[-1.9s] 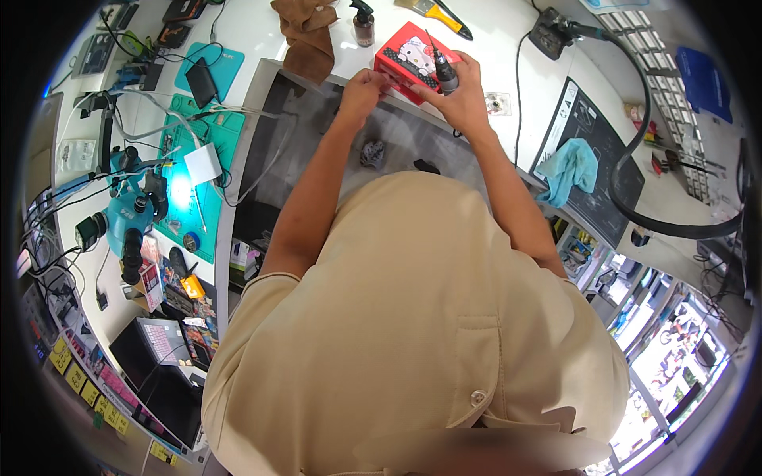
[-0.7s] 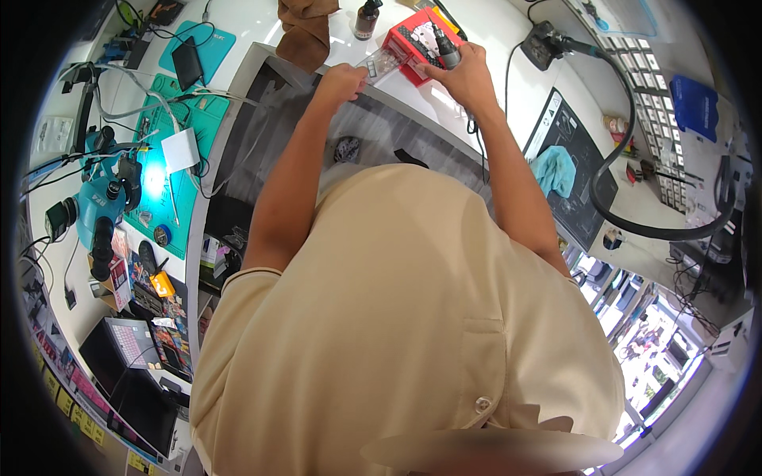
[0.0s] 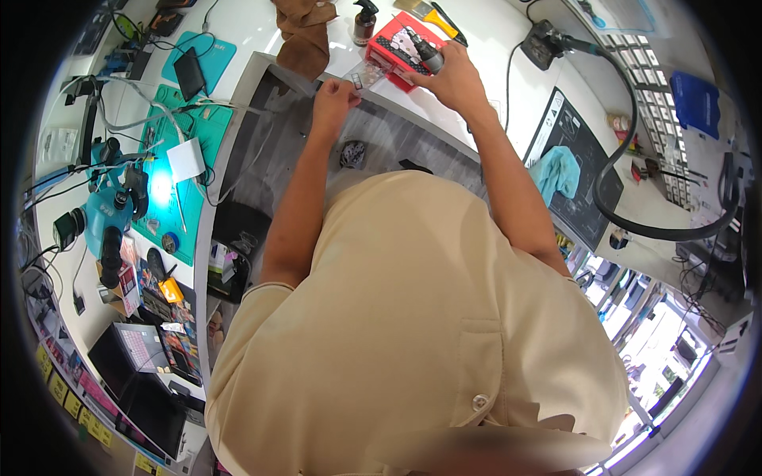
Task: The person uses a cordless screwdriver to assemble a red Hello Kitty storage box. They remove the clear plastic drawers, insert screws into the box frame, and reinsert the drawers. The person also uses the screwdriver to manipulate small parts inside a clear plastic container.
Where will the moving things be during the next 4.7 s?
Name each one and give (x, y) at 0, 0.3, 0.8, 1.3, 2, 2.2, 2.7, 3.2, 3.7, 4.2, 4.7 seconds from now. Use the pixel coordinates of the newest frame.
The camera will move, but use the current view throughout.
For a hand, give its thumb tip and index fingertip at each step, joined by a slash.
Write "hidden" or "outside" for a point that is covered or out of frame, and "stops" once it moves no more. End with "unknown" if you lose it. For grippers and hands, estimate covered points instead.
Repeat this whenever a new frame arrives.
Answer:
clear plastic drawer: (366, 74) (366, 73) (365, 73) (365, 76) (361, 74) (361, 74) (356, 89) (360, 96) (502, 101) (605, 215) hidden
gray and black electric screwdriver: (431, 57) (429, 56) (429, 56) (427, 56) (425, 53) (425, 52) (435, 48) (471, 84) (557, 92) (650, 21) (714, 202)
left hand: (350, 82)/(351, 88) (352, 86)/(352, 90) (351, 83)/(358, 89) (352, 81)/(369, 91) (347, 79)/(342, 86) (354, 77)/(348, 80) (344, 100)/(340, 94) (349, 105)/(343, 91) (481, 171)/(496, 27) (565, 168)/(654, 245) unknown
right hand: (406, 77)/(440, 55) (405, 76)/(438, 51) (405, 75)/(437, 51) (404, 75)/(435, 52) (403, 77)/(434, 51) (403, 74)/(435, 49) (408, 70)/(443, 51) (440, 82)/(442, 78) (543, 68)/(514, 59) (621, 107)/(589, 45) unknown

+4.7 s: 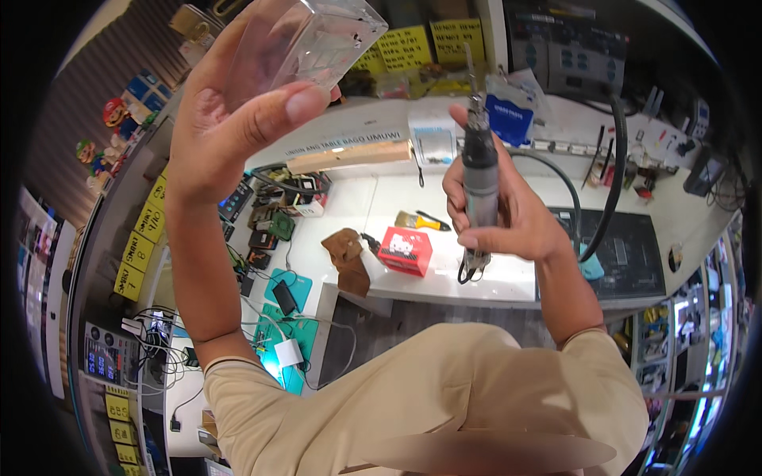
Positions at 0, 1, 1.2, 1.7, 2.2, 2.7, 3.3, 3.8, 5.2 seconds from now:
clear plastic drawer: (306, 50) (422, 3) (435, 10) (423, 22) (410, 35) (420, 30) (413, 38) (405, 28) (314, 68)
gray and black electric screwdriver: (480, 178) (462, 128) (459, 124) (466, 118) (460, 127) (462, 129) (460, 132) (455, 133) (407, 142)
left hand: (308, 99)/outside outside outside outside outside outside outside (478, 9)/outside (314, 31)/(342, 16)
right hand: (461, 242)/(453, 119) (442, 158)/(475, 60) (439, 161)/(462, 62) (440, 152)/(470, 58) (435, 159)/(459, 59) (436, 166)/(460, 66) (433, 177)/(457, 67) (424, 188)/(436, 81) (403, 181)/(398, 85)

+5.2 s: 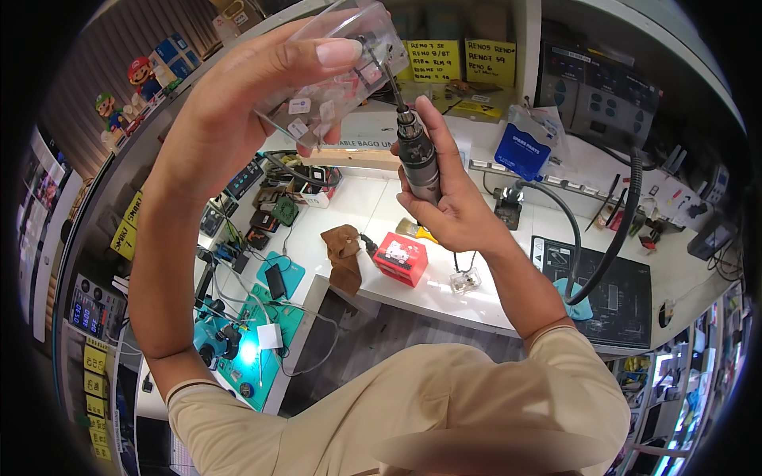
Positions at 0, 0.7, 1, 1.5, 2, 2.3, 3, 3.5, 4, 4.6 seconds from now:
clear plastic drawer: (332, 76) (355, 81) (359, 81) (350, 77) (341, 115) (342, 124) (349, 130) (335, 122) (341, 123) (330, 133)
gray and black electric screwdriver: (418, 159) (427, 159) (429, 158) (442, 177) (416, 208) (416, 210) (410, 199) (410, 216) (415, 191) (409, 213)
left hand: (333, 45)/(372, 24) (359, 60)/(378, 39) (366, 60)/(383, 44) (369, 128)/(375, 37) (342, 177)/(368, 66) (341, 180)/(364, 75) (331, 207)/(368, 64) (334, 188)/(352, 62) (343, 204)/(355, 58) (333, 186)/(353, 81)
right hand: (408, 195)/(419, 101) (407, 200)/(425, 103) (409, 200)/(427, 105) (432, 223)/(423, 122) (412, 256)/(408, 151) (412, 255)/(402, 158) (399, 242)/(400, 159) (404, 267)/(398, 165) (400, 243)/(417, 143) (413, 266)/(401, 157)

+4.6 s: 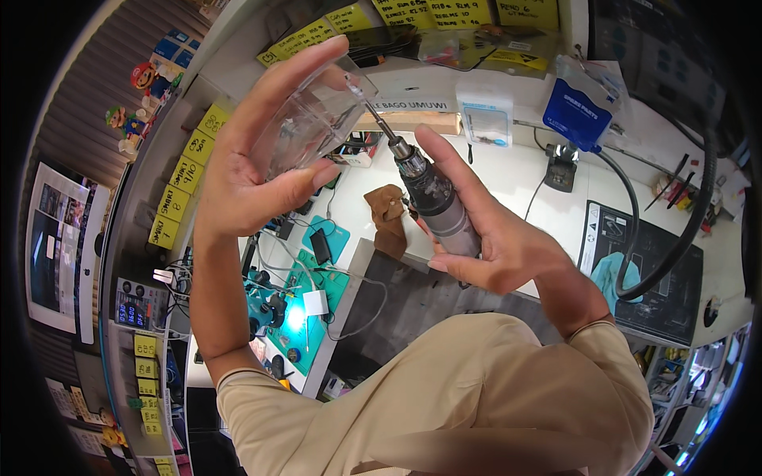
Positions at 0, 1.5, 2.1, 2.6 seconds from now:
clear plastic drawer: (313, 120) (314, 142) (324, 138) (323, 141)
gray and black electric screwdriver: (433, 200) (436, 188) (436, 179) (430, 177)
left hand: (329, 182)/(333, 48) (318, 202)/(348, 79) (324, 191)/(354, 78) (332, 190)/(352, 81)
right hand: (441, 258)/(416, 131) (471, 218)/(404, 156) (456, 215)/(406, 145) (457, 208)/(400, 140)

